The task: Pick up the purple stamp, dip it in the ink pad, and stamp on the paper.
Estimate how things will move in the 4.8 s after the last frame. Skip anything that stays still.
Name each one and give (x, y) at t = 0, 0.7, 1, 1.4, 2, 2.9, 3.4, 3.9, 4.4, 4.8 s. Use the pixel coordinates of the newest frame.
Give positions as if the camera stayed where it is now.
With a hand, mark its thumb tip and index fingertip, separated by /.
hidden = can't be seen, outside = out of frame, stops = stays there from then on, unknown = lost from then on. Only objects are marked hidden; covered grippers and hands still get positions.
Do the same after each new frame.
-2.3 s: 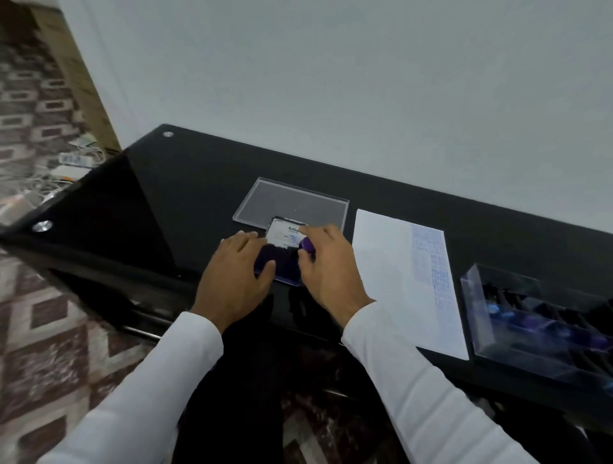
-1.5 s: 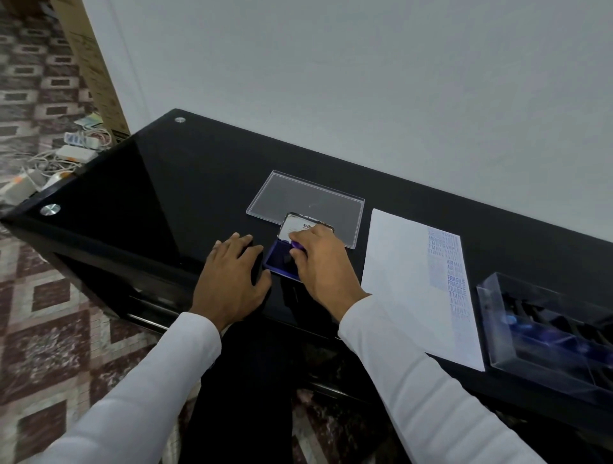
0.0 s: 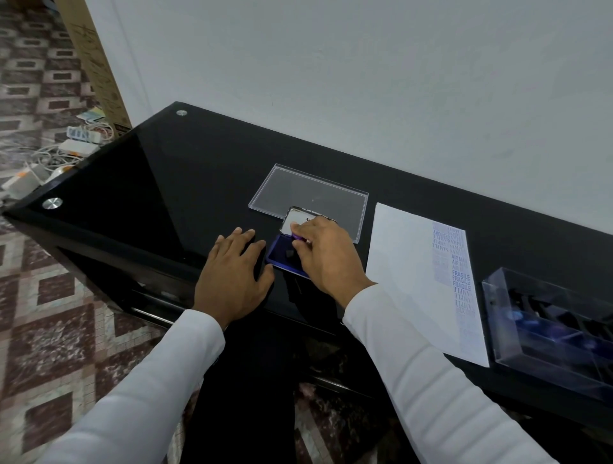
purple-topped black rubber stamp: (300, 245) (300, 244) (301, 247) (299, 244) (300, 248) (300, 247) (299, 244) (349, 248) (449, 267) (468, 275)
left hand: (268, 266)/(260, 243) (269, 266)/(261, 243) (269, 265)/(261, 241) (269, 265)/(261, 241) (269, 265)/(261, 240) (270, 265)/(262, 240) (269, 264)/(261, 240) (317, 261)/(309, 234) (407, 272)/(400, 246) (429, 277)/(422, 251)
right hand: (297, 238)/(294, 227) (298, 236)/(296, 229) (298, 244)/(297, 231) (299, 238)/(295, 230) (297, 246)/(296, 233) (297, 245)/(297, 231) (297, 240)/(297, 225) (348, 246)/(348, 228) (450, 266)/(451, 248) (467, 273)/(470, 257)

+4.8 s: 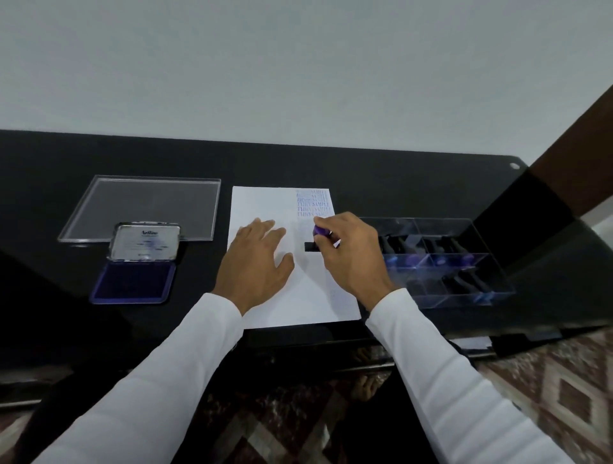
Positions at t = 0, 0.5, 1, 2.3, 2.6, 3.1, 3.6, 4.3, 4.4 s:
right hand: (318, 237)/(318, 219) (312, 238)/(314, 223) stops

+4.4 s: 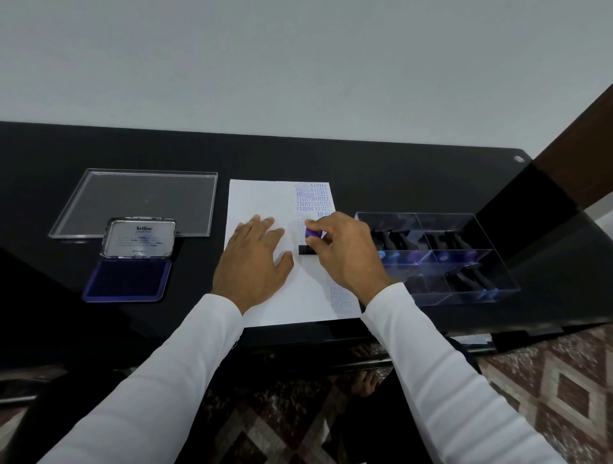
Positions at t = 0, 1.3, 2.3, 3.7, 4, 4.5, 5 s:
purple-topped black rubber stamp: (313, 240) (342, 218) (339, 219) (112, 263) stops
left hand: (290, 249)/(280, 226) (288, 249)/(279, 227) (291, 249)/(279, 223) (88, 303)/(67, 274) (87, 305)/(73, 278) (93, 302)/(72, 275) (93, 302)/(72, 274)
right hand: (309, 236)/(310, 220) (359, 213)/(357, 201) (355, 211)/(355, 201) (102, 262)/(102, 239) (100, 267)/(99, 245) (99, 264)/(101, 243) (99, 262)/(98, 240)

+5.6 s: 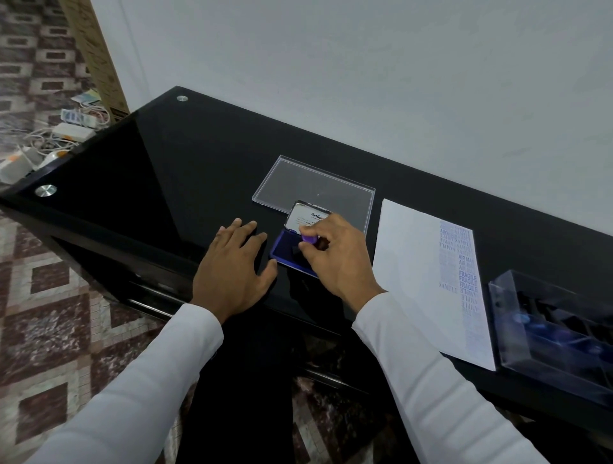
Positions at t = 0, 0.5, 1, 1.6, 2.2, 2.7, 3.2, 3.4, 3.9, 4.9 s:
purple-topped black rubber stamp: (308, 245) (306, 242) (306, 242) (307, 244) (305, 240) (306, 241) (306, 241) (322, 237) (426, 272) (475, 286)
left hand: (275, 259)/(262, 231) (275, 260)/(263, 232) (274, 260)/(262, 233) (275, 260)/(262, 233) (274, 260)/(262, 233) (274, 260)/(263, 233) (276, 258)/(264, 229) (288, 256)/(277, 227) (386, 276)/(375, 246) (432, 285)/(425, 258)
right hand: (303, 242)/(305, 228) (304, 237)/(304, 220) (304, 237)/(305, 220) (303, 242)/(304, 228) (303, 237)/(305, 220) (303, 238)/(306, 220) (305, 238)/(307, 219) (322, 236)/(323, 214) (426, 268)/(430, 250) (474, 283)/(479, 266)

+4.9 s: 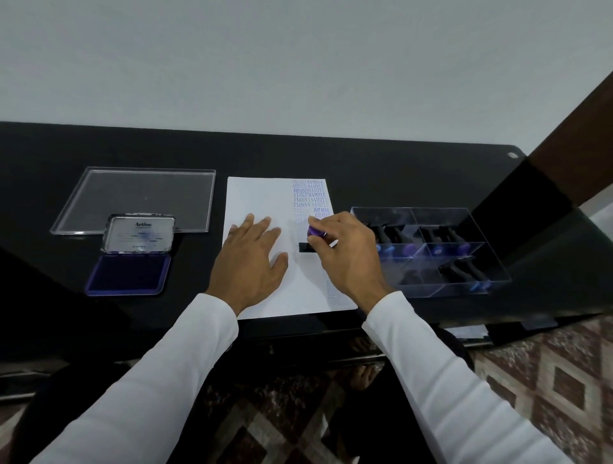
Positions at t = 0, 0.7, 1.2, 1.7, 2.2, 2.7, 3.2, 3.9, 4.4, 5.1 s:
right hand: (312, 235)/(314, 217) (306, 236)/(307, 219) (305, 236)/(307, 218) (304, 234)/(306, 216) (305, 239)/(305, 226) (304, 236)/(306, 219) (304, 238)/(306, 223) (303, 240)/(304, 228) (304, 235)/(306, 218) (304, 236)/(305, 219)

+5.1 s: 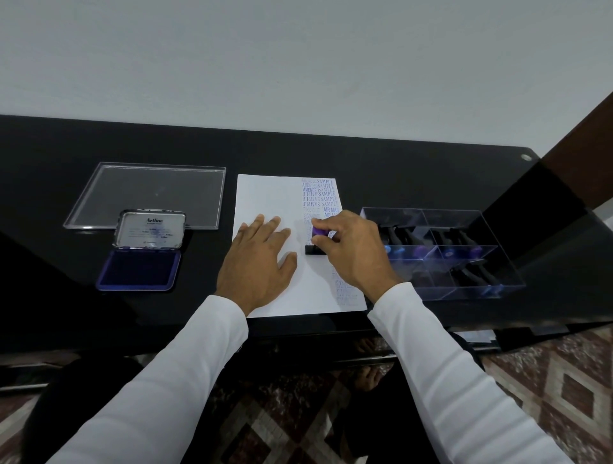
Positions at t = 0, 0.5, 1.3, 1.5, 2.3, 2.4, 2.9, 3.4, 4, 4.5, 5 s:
purple-topped black rubber stamp: (320, 239) (319, 238) (339, 224) (340, 222) (344, 222) (344, 222) (343, 223) (310, 223) (181, 235) (122, 252) (124, 254)
left hand: (294, 249)/(287, 225) (294, 249)/(287, 225) (293, 250)/(287, 227) (292, 250)/(286, 227) (293, 251)/(286, 228) (293, 251)/(286, 228) (292, 252)/(286, 228) (267, 249)/(258, 222) (129, 282)/(116, 253) (95, 291)/(72, 264) (93, 293)/(77, 269)
right hand: (315, 235)/(316, 219) (315, 236)/(315, 218) (352, 214)/(352, 207) (357, 213)/(355, 206) (363, 214)/(362, 205) (362, 214)/(363, 205) (362, 214)/(362, 205) (326, 212)/(327, 203) (191, 226)/(188, 214) (113, 252)/(114, 230) (115, 253)/(117, 233)

